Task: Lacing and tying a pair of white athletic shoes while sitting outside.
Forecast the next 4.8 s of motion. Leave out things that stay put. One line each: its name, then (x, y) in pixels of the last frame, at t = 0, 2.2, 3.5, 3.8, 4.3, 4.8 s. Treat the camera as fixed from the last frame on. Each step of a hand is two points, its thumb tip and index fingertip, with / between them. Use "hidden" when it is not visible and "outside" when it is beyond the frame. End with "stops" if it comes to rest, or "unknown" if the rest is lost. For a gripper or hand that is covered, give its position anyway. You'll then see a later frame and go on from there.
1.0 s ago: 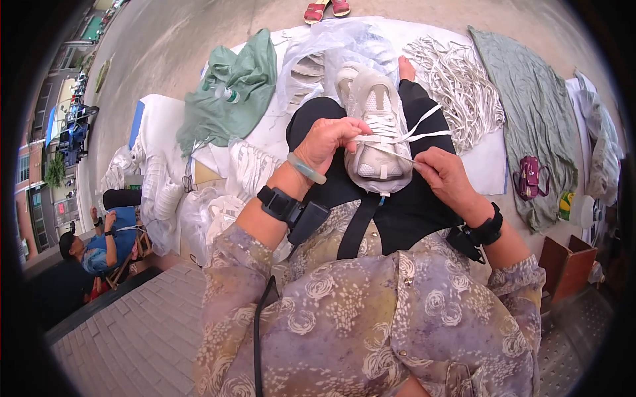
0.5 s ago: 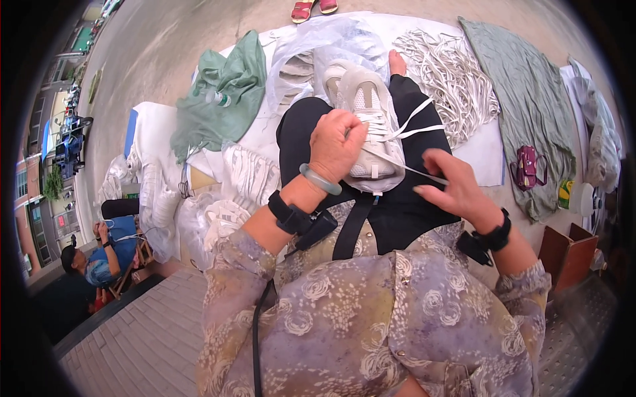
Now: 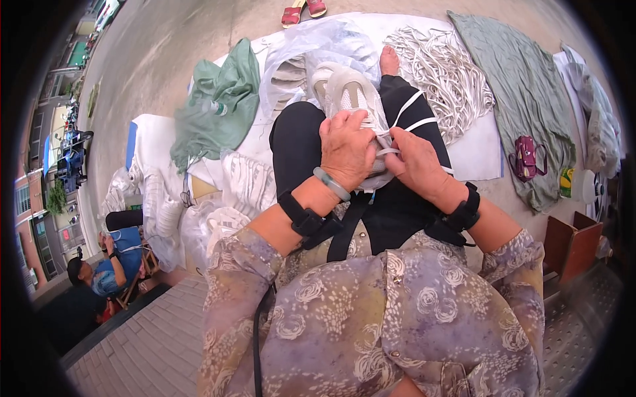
white shoelace: (378, 131) (361, 141) (367, 131) stops
left hand: (372, 144)/(372, 137) (243, 193)/(242, 193) (342, 133)/(339, 138) (333, 131)/(331, 138) (335, 145)/(334, 143) (335, 138)/(334, 134)
right hand: (390, 156)/(391, 136) (491, 169)/(492, 165) (401, 134)/(395, 129) (401, 133)/(402, 135) (398, 136)/(401, 137) (394, 140)/(402, 137)

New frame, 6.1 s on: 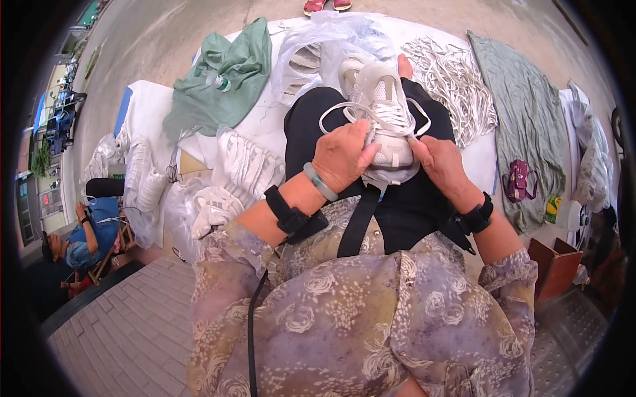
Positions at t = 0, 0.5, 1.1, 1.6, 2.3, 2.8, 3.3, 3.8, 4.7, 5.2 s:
white athletic shoe upper with laces: (387, 121) (383, 111) (387, 110) (387, 119) (383, 117) (388, 116) (387, 116) (390, 105) (394, 107) (378, 117)
white shoelace: (388, 121) (380, 109) (382, 110) (387, 121) (383, 119) (387, 119) (390, 119) (405, 115) (400, 117) (377, 121)
left hand: (376, 145)/(367, 125) (366, 131)/(357, 133) (369, 131)/(368, 126) (360, 123)/(352, 113) (354, 115)/(351, 111) (348, 99)/(351, 107) (373, 105)/(376, 103) (396, 141)/(399, 133) (379, 143)/(380, 134) (253, 172)/(250, 166)
right hand: (412, 142)/(423, 155) (387, 137)/(392, 133) (380, 136)/(388, 137) (473, 201)/(477, 203) (422, 172)/(421, 154) (432, 174)/(430, 171) (464, 204)/(465, 201) (407, 151)/(416, 138) (412, 148)/(409, 142) (407, 148)/(404, 131)

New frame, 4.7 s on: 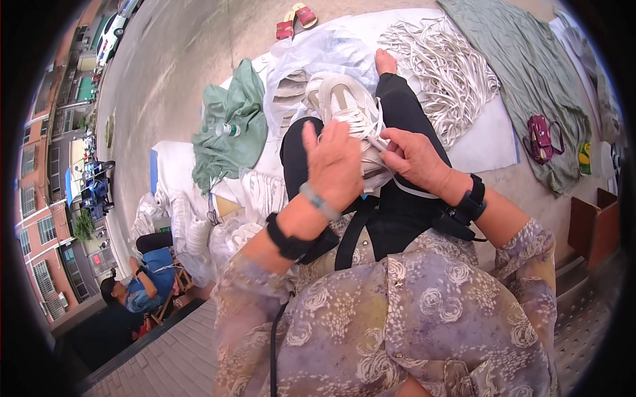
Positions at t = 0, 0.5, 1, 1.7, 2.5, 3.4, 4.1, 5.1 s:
white athletic shoe upper with laces: (356, 119) (353, 131) (354, 129) (353, 133) (352, 134) (354, 133) (358, 127) (358, 130)
white shoelace: (366, 127) (353, 135) (354, 133) (354, 137) (352, 139) (354, 138) (358, 129) (356, 135)
left hand: (353, 159)/(350, 151) (264, 209)/(260, 205) (322, 162)/(320, 155) (303, 175)/(301, 176) (268, 183)/(269, 176) (347, 185)/(357, 184) (370, 166)/(370, 139) (286, 148)/(290, 146)
right hand: (387, 153)/(385, 147) (384, 153)/(377, 137) (387, 114)/(387, 111) (387, 107)/(378, 116) (446, 144)/(445, 138) (402, 147)/(399, 157) (390, 132)/(389, 131) (387, 147)/(396, 144)

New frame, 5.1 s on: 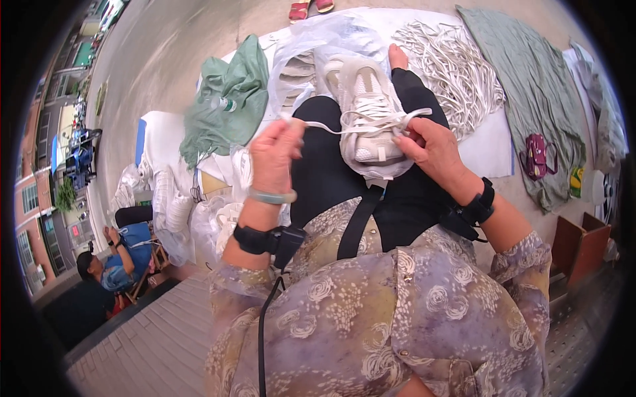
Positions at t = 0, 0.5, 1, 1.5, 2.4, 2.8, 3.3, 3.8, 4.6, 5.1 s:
white athletic shoe upper with laces: (373, 117) (369, 118) (373, 116) (373, 117) (375, 117) (368, 115) (360, 110) (364, 116) (361, 107) (366, 103)
white shoelace: (373, 121) (372, 120) (377, 117) (378, 118) (382, 116) (379, 118) (363, 110) (367, 119) (373, 112) (387, 114)
left hand: (298, 124)/(302, 123) (348, 134)/(351, 132) (350, 127)/(352, 123) (352, 132)/(354, 126) (357, 122)/(358, 114) (366, 145)/(346, 123) (354, 145)/(349, 136) (352, 148)/(352, 138) (380, 140)/(378, 133) (385, 135)/(383, 128)
right hand: (400, 138)/(408, 137) (406, 133)/(416, 133) (410, 132)/(420, 133) (414, 131)/(421, 131) (412, 131)/(421, 133) (406, 135)/(415, 137) (362, 140)/(365, 136) (415, 161)/(416, 158) (393, 147)/(395, 133) (399, 142)/(401, 136)

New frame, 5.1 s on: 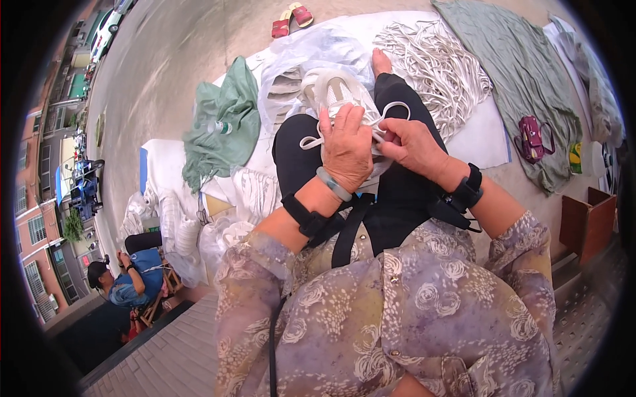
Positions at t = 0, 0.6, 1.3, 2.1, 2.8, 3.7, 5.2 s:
white athletic shoe upper with laces: (346, 111) (353, 125) (365, 120) (461, 87) (423, 111) (368, 149) hidden
white shoelace: (368, 119) (353, 132) (378, 120) (481, 73) (467, 109) hidden hidden
white athletic shoe upper: hidden hidden hidden (354, 118) (267, 141) (322, 94) (342, 133)
left hand: (369, 140)/(365, 133) (291, 197)/(289, 194) (339, 176)/(329, 153) (339, 161)/(332, 138) (221, 148)/(228, 140) (270, 123)/(282, 119) (314, 174)/(319, 137)
right hand: (383, 144)/(385, 138) (403, 142)/(402, 139) (409, 124)/(410, 125) (477, 106)/(462, 114) (446, 134)/(435, 125) (392, 127)/(393, 125) (450, 145)/(450, 143)

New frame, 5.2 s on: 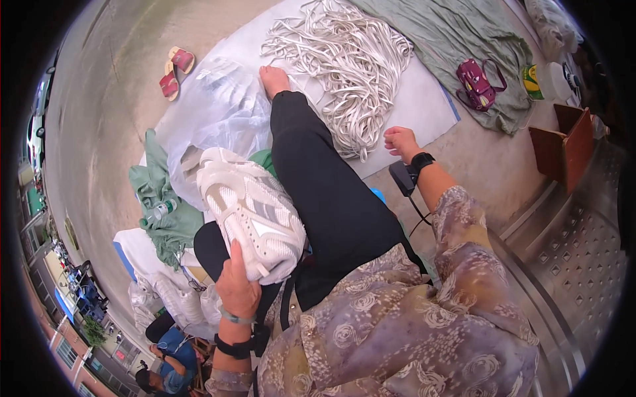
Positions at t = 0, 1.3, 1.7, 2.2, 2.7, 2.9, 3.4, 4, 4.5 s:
white athletic shoe upper: (253, 218) (259, 233) (252, 232) (252, 232) (252, 232) (252, 232) (252, 232) (257, 229) (262, 219)
white shoelace: hidden (420, 140) (271, 350) (323, 190) (268, 261) (291, 217) (275, 240) (246, 213) (248, 204)
left hand: (250, 268)/(233, 241) (261, 275)/(251, 249) (295, 340)/(244, 292) (235, 297)/(225, 266) (259, 280)/(257, 278) (257, 273)/(256, 272) (266, 256)/(266, 254) (244, 225)/(235, 220) (255, 218)/(236, 208)
right hand: (384, 137)/(383, 135) (422, 153)/(425, 159) (297, 384)/(308, 370) (458, 83)/(455, 81) (285, 245)/(289, 237) (347, 143)/(351, 138) (288, 224)/(276, 209) (265, 206)/(266, 203) (261, 200)/(266, 196)

